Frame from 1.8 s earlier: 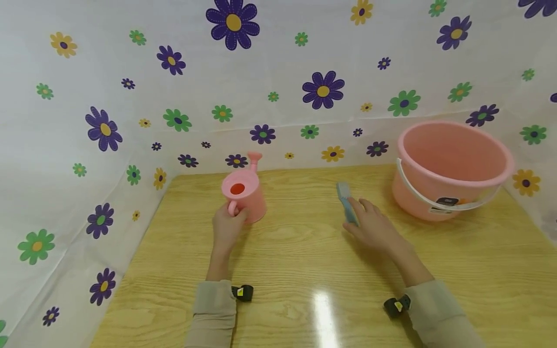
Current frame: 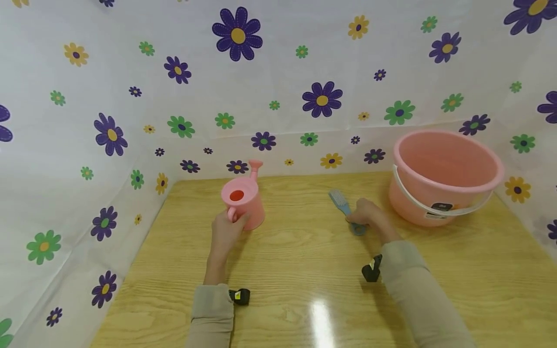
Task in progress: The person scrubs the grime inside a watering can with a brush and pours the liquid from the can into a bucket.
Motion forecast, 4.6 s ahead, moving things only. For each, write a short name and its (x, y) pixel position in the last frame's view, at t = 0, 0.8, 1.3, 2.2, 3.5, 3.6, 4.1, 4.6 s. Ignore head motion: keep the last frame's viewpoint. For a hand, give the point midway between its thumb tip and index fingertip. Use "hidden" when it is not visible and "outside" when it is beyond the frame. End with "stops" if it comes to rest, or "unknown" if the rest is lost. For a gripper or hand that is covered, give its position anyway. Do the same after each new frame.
small pink watering can: (244, 201) (243, 202) (241, 200) (244, 196) (260, 198) (262, 198) (276, 200) (289, 203)
blue scrub brush: (347, 212) (348, 212) (348, 211) (356, 211) (346, 205) (345, 203) (339, 202) (322, 210)
left hand: (239, 213) (238, 212) (237, 209) (241, 204) (250, 215) (252, 214) (263, 218) (276, 222)
right hand: (339, 212) (338, 218) (340, 218) (342, 216) (338, 210) (338, 208) (336, 206) (322, 216)

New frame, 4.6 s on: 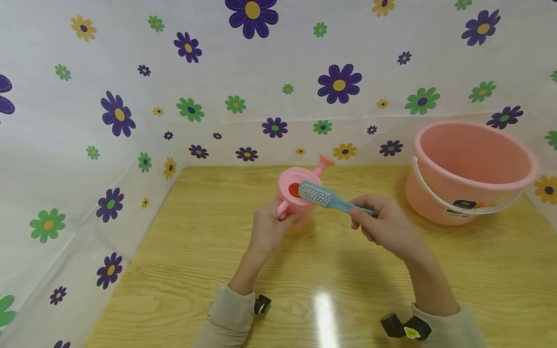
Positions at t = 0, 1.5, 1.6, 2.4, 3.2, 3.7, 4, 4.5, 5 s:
small pink watering can: (299, 194) (309, 197) (309, 197) (313, 200) (323, 204) (323, 204) (322, 202) (322, 202) (318, 201)
blue scrub brush: (336, 202) (345, 194) (344, 193) (347, 193) (349, 194) (350, 196) (349, 196) (345, 198) (337, 201)
left hand: (285, 213) (294, 219) (294, 219) (297, 223) (303, 229) (304, 229) (304, 228) (304, 228) (299, 227)
right hand: (335, 209) (343, 195) (342, 194) (343, 192) (341, 192) (343, 187) (347, 183) (343, 183) (332, 191)

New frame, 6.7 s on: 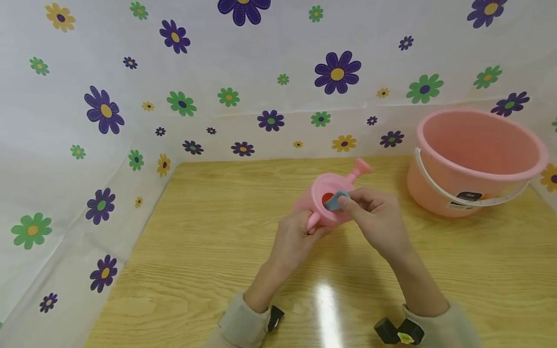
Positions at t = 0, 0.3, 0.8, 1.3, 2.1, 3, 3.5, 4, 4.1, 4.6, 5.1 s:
blue scrub brush: (335, 202) (340, 200) (335, 203) (347, 198) (339, 201) (339, 201) (343, 201) (337, 202) (341, 201) (349, 195) (340, 199)
right hand: (326, 199) (340, 191) (326, 200) (350, 186) (339, 192) (335, 193) (340, 190) (334, 195) (340, 192) (355, 178) (340, 185)

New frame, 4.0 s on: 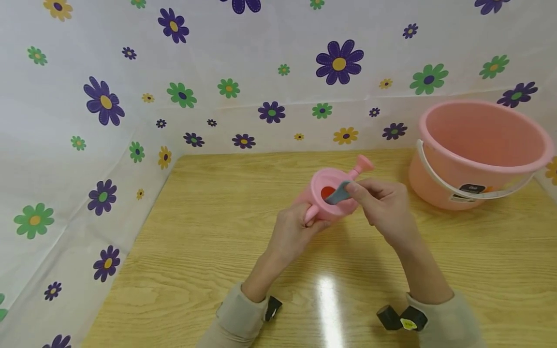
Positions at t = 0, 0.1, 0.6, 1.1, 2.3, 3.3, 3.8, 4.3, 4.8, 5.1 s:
small pink watering can: (330, 194) (331, 194) (333, 196) (333, 197) (329, 193) (323, 189) (321, 189) stops
blue scrub brush: (338, 195) (341, 194) (350, 188) (340, 191) (336, 192) (329, 187) (324, 188) (321, 187) (333, 181) (323, 185)
left hand: (312, 220) (311, 221) (310, 225) (312, 225) (307, 219) (309, 207) stops
right hand: (335, 188) (340, 184) (356, 171) (340, 178) (334, 185) (322, 179) (317, 179) (314, 179) (336, 168) (317, 177)

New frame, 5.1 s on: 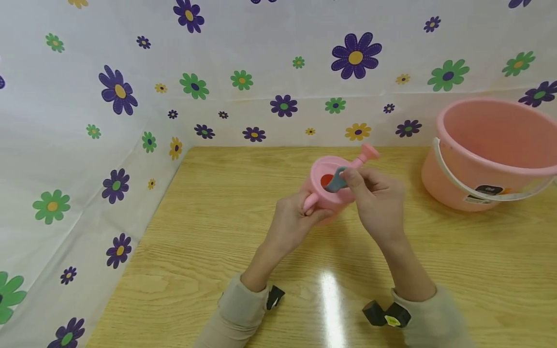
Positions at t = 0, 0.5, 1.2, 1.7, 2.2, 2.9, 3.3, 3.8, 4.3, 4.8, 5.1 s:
right hand: (331, 173) (348, 167) (325, 183) (332, 171) (327, 173) (331, 172) (326, 176) (337, 171) (332, 172) (324, 179) (326, 181)

